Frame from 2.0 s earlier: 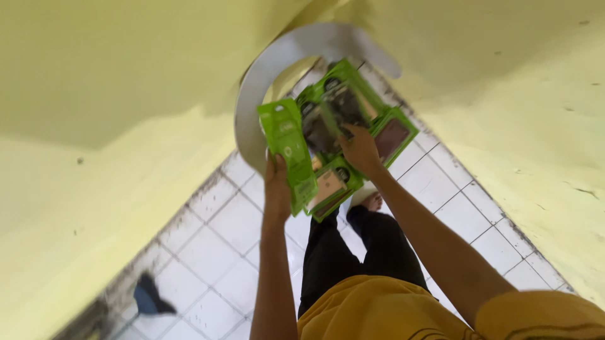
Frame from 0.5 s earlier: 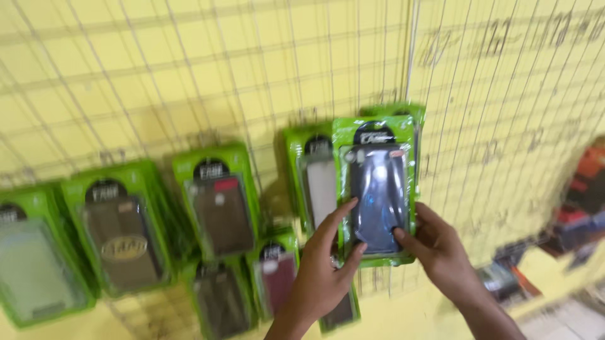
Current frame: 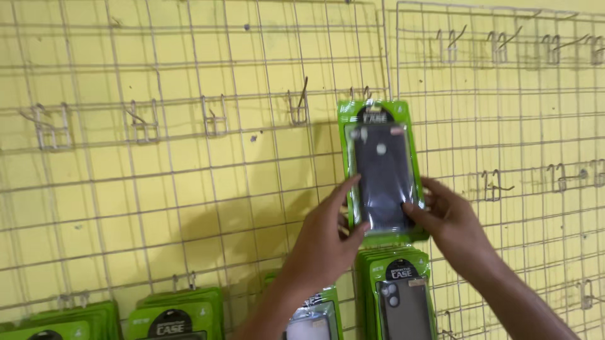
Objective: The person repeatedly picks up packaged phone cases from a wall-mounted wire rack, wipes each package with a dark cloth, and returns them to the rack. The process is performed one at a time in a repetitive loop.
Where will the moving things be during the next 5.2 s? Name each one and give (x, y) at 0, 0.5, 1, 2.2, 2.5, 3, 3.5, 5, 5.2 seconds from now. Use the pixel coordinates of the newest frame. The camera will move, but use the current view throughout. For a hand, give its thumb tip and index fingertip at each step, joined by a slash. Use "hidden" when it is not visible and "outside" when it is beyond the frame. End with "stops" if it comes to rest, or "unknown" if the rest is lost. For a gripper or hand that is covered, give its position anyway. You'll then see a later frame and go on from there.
black phone case in green package: (382, 172) (366, 150) (355, 144) (405, 166) hidden hidden hidden hidden hidden
left hand: (369, 228)/(356, 173) (359, 196)/(343, 151) (349, 191)/(334, 148) outside outside unknown
right hand: (410, 209)/(420, 181) (387, 177)/(391, 158) (369, 173)/(377, 156) outside outside outside outside unknown

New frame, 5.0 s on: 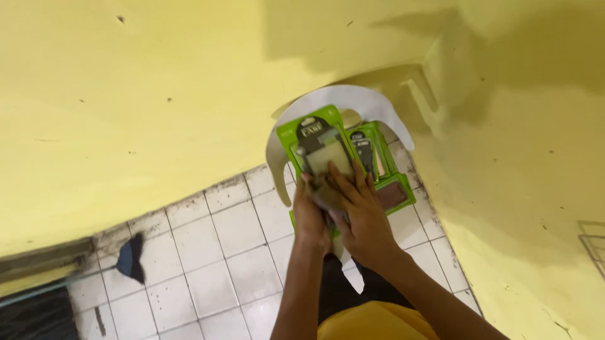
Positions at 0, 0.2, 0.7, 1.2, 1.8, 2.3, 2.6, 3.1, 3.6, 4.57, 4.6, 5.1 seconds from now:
clear black-rimmed phone case in green package: (324, 159) (330, 151) (388, 193) (350, 196) (280, 187) (282, 240) (285, 254) (344, 241) outside hidden hidden hidden
dark wiping cloth: (331, 196) (371, 215) (389, 204) (324, 168) (321, 228) (329, 195) (319, 194) (322, 181) stops
left hand: (307, 180)/(316, 166) (304, 162)/(310, 148) (343, 187)/(389, 161) (326, 186)/(348, 165) (256, 203)/(287, 184) (277, 239)/(273, 238) (279, 249)/(277, 248) (343, 234)/(340, 229) outside unknown
right hand: (335, 213)/(326, 184) (373, 236)/(365, 205) (396, 221)/(396, 181) (338, 187)/(327, 153) (322, 234)/(316, 210) (328, 201)/(332, 190) (324, 201)/(330, 184) (382, 218)/(376, 212) outside unknown

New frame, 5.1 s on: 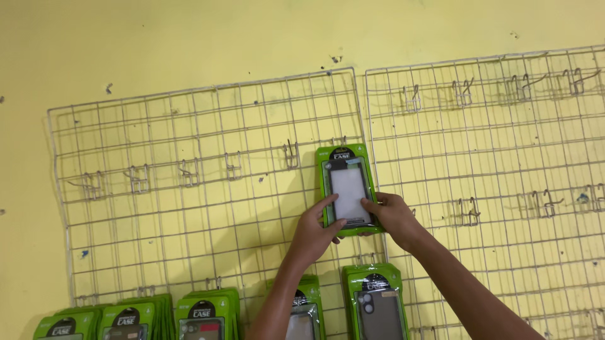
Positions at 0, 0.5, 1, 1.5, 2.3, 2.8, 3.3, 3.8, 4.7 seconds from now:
clear black-rimmed phone case in green package: (348, 190) (351, 177) hidden hidden hidden hidden hidden hidden hidden
left hand: (345, 223)/(336, 196) (345, 226)/(343, 203) outside outside outside outside outside outside outside
right hand: (364, 200)/(361, 207) (371, 208)/(367, 216) outside outside outside outside outside outside outside

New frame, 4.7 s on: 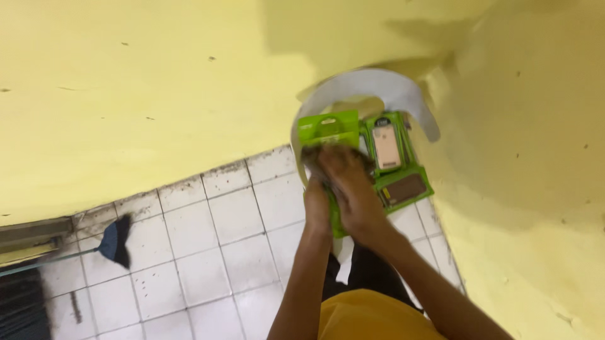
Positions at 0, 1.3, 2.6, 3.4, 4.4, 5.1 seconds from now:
camouflage phone case in green package: (333, 170) (330, 143) (284, 171) (322, 217) outside outside
dark wiping cloth: (334, 162) (410, 283) (366, 203) (350, 175) outside outside
left hand: (312, 163)/(335, 149) (304, 139)/(314, 124) (250, 168)/(271, 150) (301, 199)/(313, 199) outside outside
right hand: (336, 183)/(321, 149) (407, 199)/(410, 180) (374, 191)/(374, 194) (361, 188)/(365, 178) outside outside

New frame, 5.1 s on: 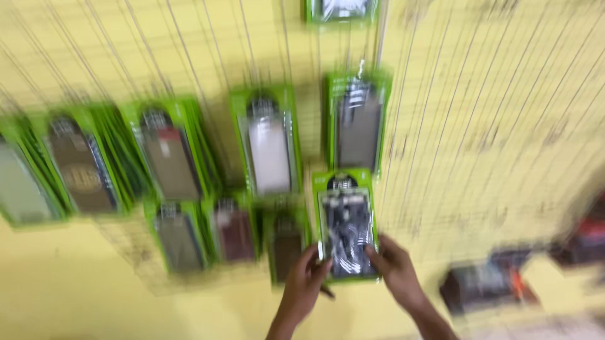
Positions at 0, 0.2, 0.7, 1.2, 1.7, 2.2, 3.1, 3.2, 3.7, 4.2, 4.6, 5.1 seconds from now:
camouflage phone case in green package: (346, 227) (337, 165) outside outside outside hidden hidden hidden hidden hidden hidden hidden
left hand: (330, 264)/(324, 245) (318, 205)/(312, 182) (316, 25)/outside outside (322, 26)/outside (240, 270)/(240, 253) outside outside outside outside outside outside
right hand: (368, 250)/(365, 248) (359, 188)/(360, 179) (372, 3)/outside outside outside/(366, 10) (339, 233)/(326, 238) outside outside outside outside outside outside

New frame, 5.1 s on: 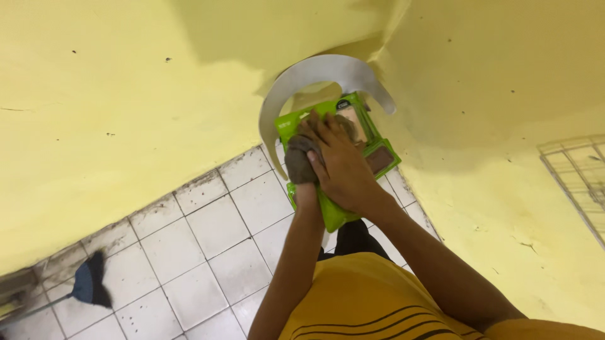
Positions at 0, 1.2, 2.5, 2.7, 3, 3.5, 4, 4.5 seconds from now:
pink ribbed phone case in green package: (320, 165) (338, 155) (314, 131) (271, 135) (261, 182) (307, 192) (569, 338) outside
dark wiping cloth: (307, 156) (447, 184) (345, 160) (350, 174) (319, 160) (327, 156) (327, 156) hidden
left hand: (298, 137)/(314, 122) (329, 143)/(335, 136) (286, 120)/(303, 110) (234, 131)/(256, 116) (229, 180)/(249, 168) (283, 179)/(303, 177) (572, 300)/(564, 309) outside
right hand: (310, 155)/(302, 124) (472, 173)/(462, 157) (345, 207)/(334, 174) (351, 188)/(349, 161) (318, 182)/(318, 159) (348, 180)/(355, 163) outside outside

